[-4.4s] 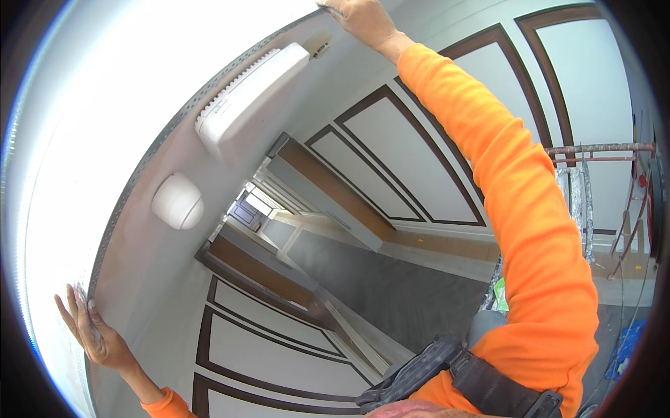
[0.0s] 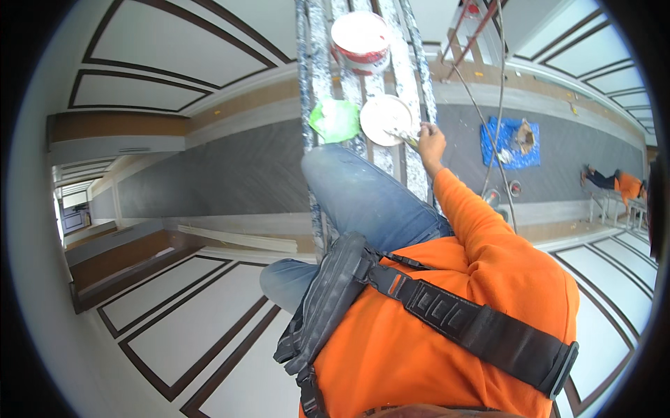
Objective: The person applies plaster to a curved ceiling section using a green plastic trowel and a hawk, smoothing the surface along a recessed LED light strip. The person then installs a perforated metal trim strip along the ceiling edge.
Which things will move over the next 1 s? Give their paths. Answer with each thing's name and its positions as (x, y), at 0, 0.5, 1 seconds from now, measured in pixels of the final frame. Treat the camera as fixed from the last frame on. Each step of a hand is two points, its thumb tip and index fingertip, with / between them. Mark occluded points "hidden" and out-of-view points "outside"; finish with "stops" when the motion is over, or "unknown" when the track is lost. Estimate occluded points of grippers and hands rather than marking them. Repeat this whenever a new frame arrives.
right hand: (422, 125)/(421, 126) (312, 181)/(308, 174) (366, 249)/(372, 255)

